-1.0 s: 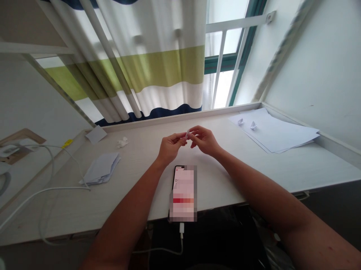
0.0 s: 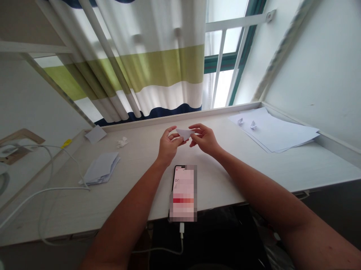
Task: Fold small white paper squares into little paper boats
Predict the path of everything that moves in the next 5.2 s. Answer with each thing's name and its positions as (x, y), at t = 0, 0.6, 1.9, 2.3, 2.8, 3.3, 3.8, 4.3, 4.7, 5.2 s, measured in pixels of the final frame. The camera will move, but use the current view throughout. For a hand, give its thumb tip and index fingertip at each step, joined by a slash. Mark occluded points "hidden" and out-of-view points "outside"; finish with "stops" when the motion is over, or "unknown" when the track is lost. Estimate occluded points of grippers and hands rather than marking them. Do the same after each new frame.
small folded white paper: (185, 133) (182, 136) (183, 138) (182, 138) (182, 138) (183, 139) (184, 140) (182, 141) (184, 140) (186, 140)
left hand: (185, 137)/(177, 127) (187, 138)/(184, 136) (188, 136)/(186, 140) (185, 135)/(184, 138) (184, 137)/(186, 139) (182, 133)/(183, 138) (182, 137)/(185, 140) (181, 140)/(183, 139) (187, 138)/(186, 137) (190, 140)/(186, 138)
right hand: (187, 135)/(189, 130) (186, 137)/(185, 133) (188, 135)/(188, 137) (188, 136)/(185, 134) (188, 137)/(187, 139) (187, 138)/(187, 139) (189, 138)/(189, 139) (189, 139)/(187, 140) (186, 138)/(191, 135) (185, 138)/(189, 134)

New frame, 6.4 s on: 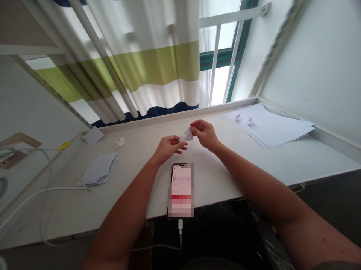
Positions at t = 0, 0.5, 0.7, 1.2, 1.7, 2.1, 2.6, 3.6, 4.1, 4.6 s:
small folded white paper: (187, 135) (188, 135) (188, 134) (188, 134) (186, 133) (186, 133) (185, 135) (182, 131) (183, 129) (181, 131)
left hand: (189, 142)/(186, 141) (190, 144)/(185, 141) (189, 145)/(182, 136) (183, 138)/(182, 138) (183, 135)/(181, 136) (186, 137)/(181, 136) (190, 140)/(187, 143) (184, 137)/(179, 131) (182, 135)/(179, 133) (181, 134)/(178, 133)
right hand: (187, 128)/(190, 127) (189, 128)/(190, 128) (189, 128)/(191, 128) (189, 127)/(191, 127) (183, 132)/(187, 135) (183, 132)/(188, 135) (181, 135)/(187, 140) (184, 133)/(185, 132) (184, 134)/(181, 121) (182, 137)/(181, 133)

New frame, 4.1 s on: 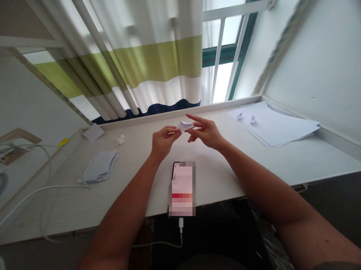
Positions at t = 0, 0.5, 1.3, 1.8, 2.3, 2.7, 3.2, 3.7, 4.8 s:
small folded white paper: (184, 126) (182, 128) (182, 129) (182, 129) (182, 127) (183, 128) (182, 132) (179, 130) (177, 133)
right hand: (186, 132)/(182, 118) (184, 135)/(182, 131) (185, 130)/(182, 128) (185, 130)/(183, 129) (185, 132)/(186, 130) (185, 130)/(190, 127) (182, 134)/(187, 129) stops

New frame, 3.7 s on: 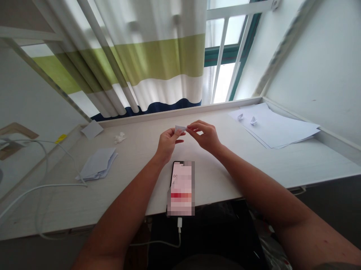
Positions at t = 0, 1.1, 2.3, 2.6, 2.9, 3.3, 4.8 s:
left hand: (183, 128)/(183, 130) (185, 130)/(184, 133) (186, 132)/(185, 133) (185, 135)/(185, 135) (186, 133)/(183, 132) (186, 131)/(179, 125) (182, 133)/(176, 123)

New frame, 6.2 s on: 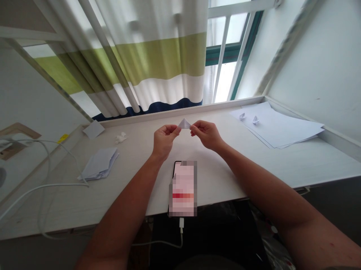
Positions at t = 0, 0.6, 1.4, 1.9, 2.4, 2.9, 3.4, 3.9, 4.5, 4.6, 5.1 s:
small folded white paper: (184, 124) (184, 124) (183, 124) (186, 127) (187, 128) (186, 129) (186, 128) (187, 129) (188, 132) stops
left hand: (182, 128)/(177, 128) (179, 124)/(171, 125) (181, 125)/(175, 125) (183, 128)/(178, 129) (185, 131)/(179, 126) (182, 130)/(180, 131) (184, 129)/(180, 128) (184, 132)/(184, 132) (189, 135)/(186, 131) (190, 137)/(188, 129) (188, 134)/(184, 127)
right hand: (187, 127)/(191, 132) (187, 126)/(191, 133) (187, 126)/(191, 133) (186, 129)/(187, 130) (188, 128)/(188, 132) (187, 129)/(187, 133) (188, 128)/(188, 132) (190, 126)/(190, 129) (186, 133)/(186, 130) stops

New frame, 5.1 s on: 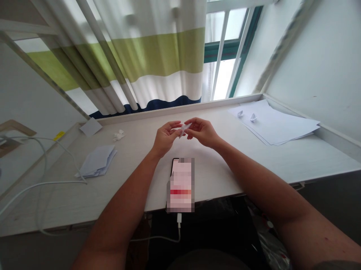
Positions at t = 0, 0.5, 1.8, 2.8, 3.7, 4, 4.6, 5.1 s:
left hand: (186, 131)/(182, 124) (185, 128)/(182, 122) (191, 131)/(182, 125) (182, 124)/(183, 128) (185, 126)/(181, 128) stops
right hand: (182, 132)/(184, 126) (184, 129)/(183, 123) (183, 128)/(184, 130) (182, 134)/(178, 129) (185, 125)/(186, 127) stops

